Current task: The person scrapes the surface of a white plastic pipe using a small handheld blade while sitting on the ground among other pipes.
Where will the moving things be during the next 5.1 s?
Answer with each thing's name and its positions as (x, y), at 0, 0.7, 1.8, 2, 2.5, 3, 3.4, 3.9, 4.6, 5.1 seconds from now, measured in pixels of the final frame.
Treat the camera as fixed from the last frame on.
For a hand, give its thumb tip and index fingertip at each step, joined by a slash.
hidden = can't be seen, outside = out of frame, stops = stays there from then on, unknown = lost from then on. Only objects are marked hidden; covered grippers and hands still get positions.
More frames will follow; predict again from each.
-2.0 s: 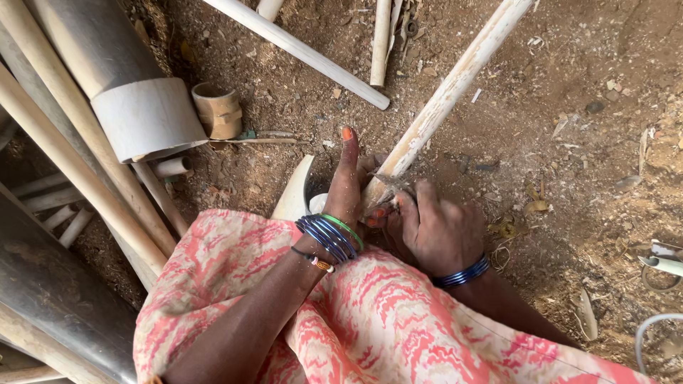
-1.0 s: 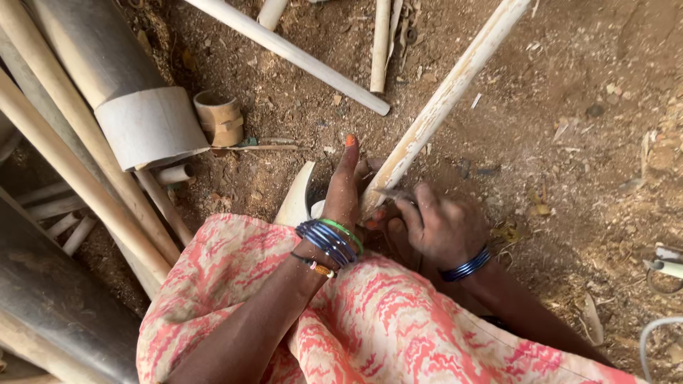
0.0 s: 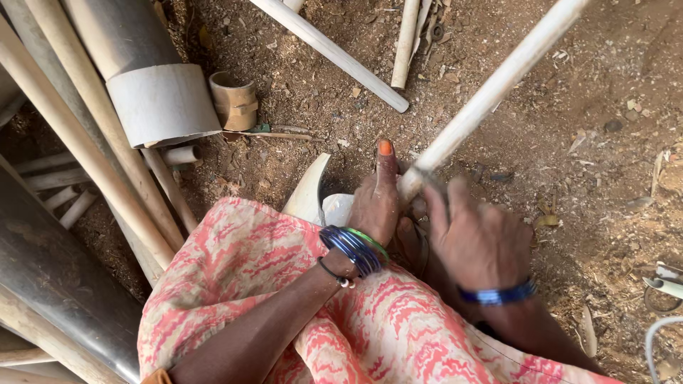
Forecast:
stained white plastic pipe: (486, 98) (475, 107) (467, 120) (470, 120) (465, 119) (466, 118) (464, 120) (460, 127) (471, 126) (462, 143)
small knife: (433, 183) (467, 144) (449, 162) (419, 203) (443, 146) (424, 188) (408, 212) (437, 182) (401, 235) (442, 198)
left hand: (379, 146)/(415, 187) (379, 146)/(431, 180) (347, 138)/(403, 143) (351, 138)/(395, 141) (341, 135)/(396, 140) (338, 135)/(392, 137) (336, 136)/(384, 142) (331, 139)/(404, 134) (343, 142)/(414, 142) (352, 143)/(411, 144)
right hand: (432, 191)/(454, 203) (465, 151)/(482, 166) (444, 169)/(461, 181) (418, 209)/(437, 220) (437, 175)/(442, 173) (419, 195)/(441, 201) (408, 214)/(428, 212) (435, 181)/(453, 183) (401, 229)/(423, 232) (436, 209)/(461, 214)

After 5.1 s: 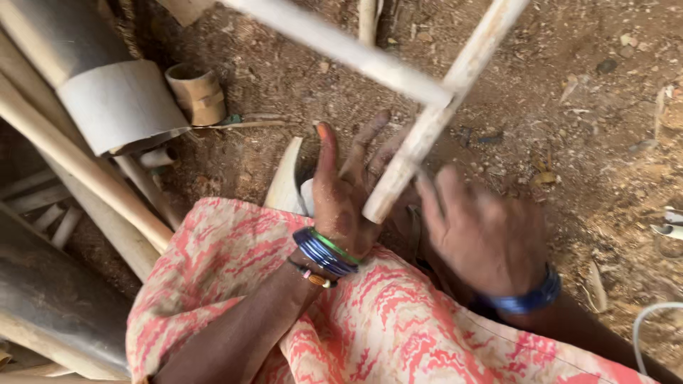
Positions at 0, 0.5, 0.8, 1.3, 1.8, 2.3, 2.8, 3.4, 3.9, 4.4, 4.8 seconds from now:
stained white plastic pipe: (440, 111) (447, 107) (442, 113) (440, 111) (456, 93) (466, 113) (407, 56) (402, 108) (415, 120) stops
small knife: (425, 175) (449, 145) (436, 163) (407, 199) (532, 103) (601, 50) (505, 20) (465, 142) (471, 128) (484, 87) (507, 75)
left hand: (316, 129)/(386, 118) (325, 132)/(392, 122) (311, 134)/(392, 122) (309, 131)/(404, 127) (401, 142)/(431, 161) (396, 275)/(382, 282) (357, 166)/(341, 128) (345, 200)/(335, 170) (410, 161)/(384, 127) (403, 167)/(374, 145) (400, 167)/(379, 137)
right hand: (419, 187)/(447, 190) (429, 167)/(454, 181) (423, 188)/(440, 196) (408, 205)/(422, 198) (519, 113)/(518, 136) (589, 51)/(528, 72) (471, 21)/(460, 25) (452, 160)/(451, 147) (473, 149)/(487, 121) (481, 96)/(487, 80) (474, 124)/(473, 106)

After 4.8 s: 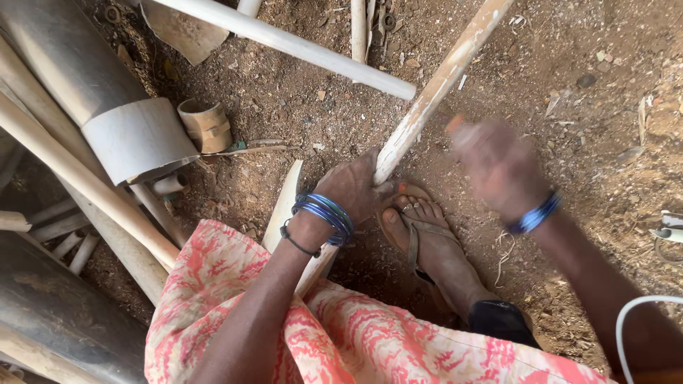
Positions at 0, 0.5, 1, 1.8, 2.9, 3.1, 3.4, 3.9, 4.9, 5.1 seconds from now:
stained white plastic pipe: (401, 137) (398, 136) (396, 136) (400, 137) (411, 141) (402, 150) (410, 146) (409, 145) (412, 139) (416, 133)
small knife: (488, 95) (516, 80) (478, 93) (499, 75) (411, 178) (514, 98) (428, 169) (497, 113) (478, 88) (424, 167)
left hand: (394, 184)/(373, 156) (391, 186)/(367, 151) (395, 185)/(373, 146) (393, 189)/(387, 148) (394, 185)/(375, 163) (392, 187)/(371, 171) (395, 189)/(375, 166) stops
right hand: (460, 141)/(457, 124) (501, 77)/(502, 61) (467, 94)/(475, 85) (489, 76)/(495, 65) (417, 181)/(417, 166) (486, 95)/(488, 89) (430, 182)/(429, 165) (481, 108)/(484, 108) (468, 88)/(475, 79) (426, 182)/(425, 162)

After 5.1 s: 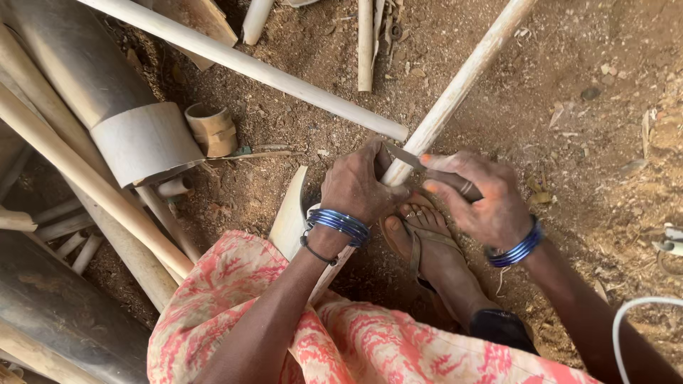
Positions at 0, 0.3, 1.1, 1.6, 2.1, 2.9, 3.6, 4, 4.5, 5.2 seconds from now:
stained white plastic pipe: (420, 139) (416, 146) (405, 153) (405, 152) (403, 151) (407, 150) (405, 131) (407, 137) (404, 138) (401, 143)
small knife: (429, 172) (480, 111) (485, 120) (497, 96) (452, 112) (523, 62) (493, 24) (477, 55) (434, 126) (480, 64)
left hand: (406, 190)/(383, 169) (405, 191)/(382, 171) (404, 194)/(377, 171) (401, 192)/(380, 172) (403, 191)/(379, 168) (400, 197)/(380, 175) (389, 159)/(380, 148) (402, 162)/(377, 146) (404, 166)/(378, 142) (401, 172)/(376, 145)
right hand: (431, 186)/(430, 167) (475, 104)/(476, 95) (465, 117)/(473, 112) (487, 101)/(501, 87) (455, 114)/(450, 107) (510, 74)/(528, 50) (492, 38)/(493, 46) (480, 64)/(490, 77) (443, 129)/(456, 140) (478, 65)/(486, 84)

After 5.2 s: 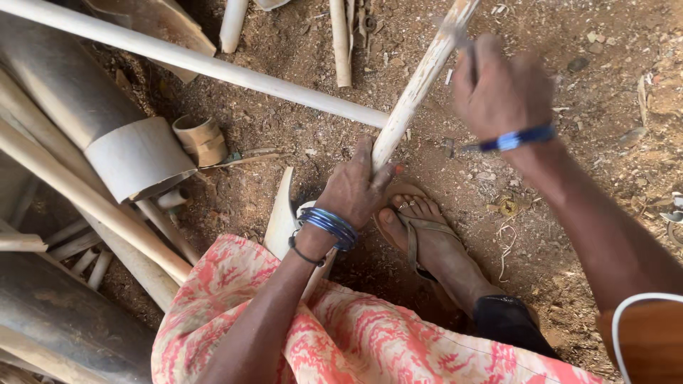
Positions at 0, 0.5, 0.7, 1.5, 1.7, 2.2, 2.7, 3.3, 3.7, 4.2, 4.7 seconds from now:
stained white plastic pipe: (391, 134) (384, 137) (390, 132) (391, 135) (404, 133) (384, 104) (308, 131) (377, 128) (393, 144) (360, 143) (370, 138)
small knife: (465, 47) (445, 75) (435, 98) (425, 122) (504, 33) (505, 137) (454, 172) (460, 148) (518, 48) (472, 60) (444, 81)
left hand: (392, 165)/(366, 138) (393, 171)/(366, 147) (395, 179)/(379, 147) (399, 181)/(390, 163) (406, 183)/(414, 169) (388, 141)/(365, 108) (287, 182)/(273, 169) (375, 156)/(360, 138) (383, 180)/(370, 160) (324, 213)/(318, 167) (323, 202)/(317, 176)
right hand: (463, 48)/(474, 68) (446, 80)/(455, 94) (432, 105)/(439, 119) (431, 129)/(439, 135) (500, 39)/(497, 57) (500, 144)/(491, 154) (450, 179)/(455, 183) (452, 156)/(461, 146) (506, 61)/(512, 74) (470, 68)/(475, 77) (440, 91)/(451, 98)

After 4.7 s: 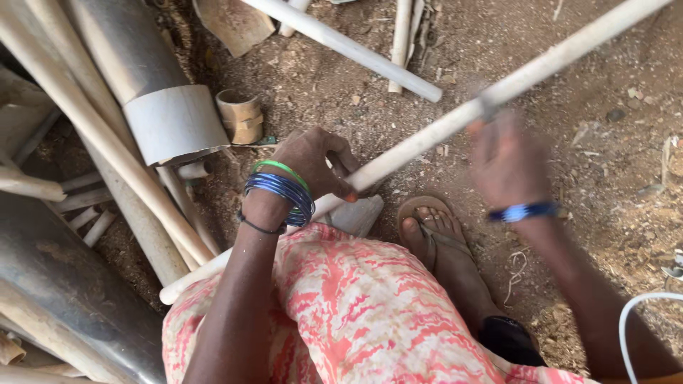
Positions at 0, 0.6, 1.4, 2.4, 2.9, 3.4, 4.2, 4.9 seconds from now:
stained white plastic pipe: (411, 147) (412, 152) (408, 143) (419, 141) (399, 142) (397, 142) (406, 155) (401, 158)
small knife: (488, 111) (450, 147) (387, 192) (404, 187) (429, 148) (418, 156) (504, 97) (426, 162)
left hand: (352, 199)/(350, 173) (345, 195)/(350, 172) (342, 200)/(345, 168) (341, 198)/(345, 170) (341, 185)/(343, 169) (346, 187)/(344, 169) (370, 204)/(373, 169) (361, 206)/(373, 171)
right hand: (483, 119)/(490, 128) (450, 157)/(459, 160) (407, 179)/(420, 175) (421, 176)/(431, 163) (428, 158)/(441, 153) (414, 167)/(431, 157) (489, 118)/(499, 122) (420, 175)/(436, 173)

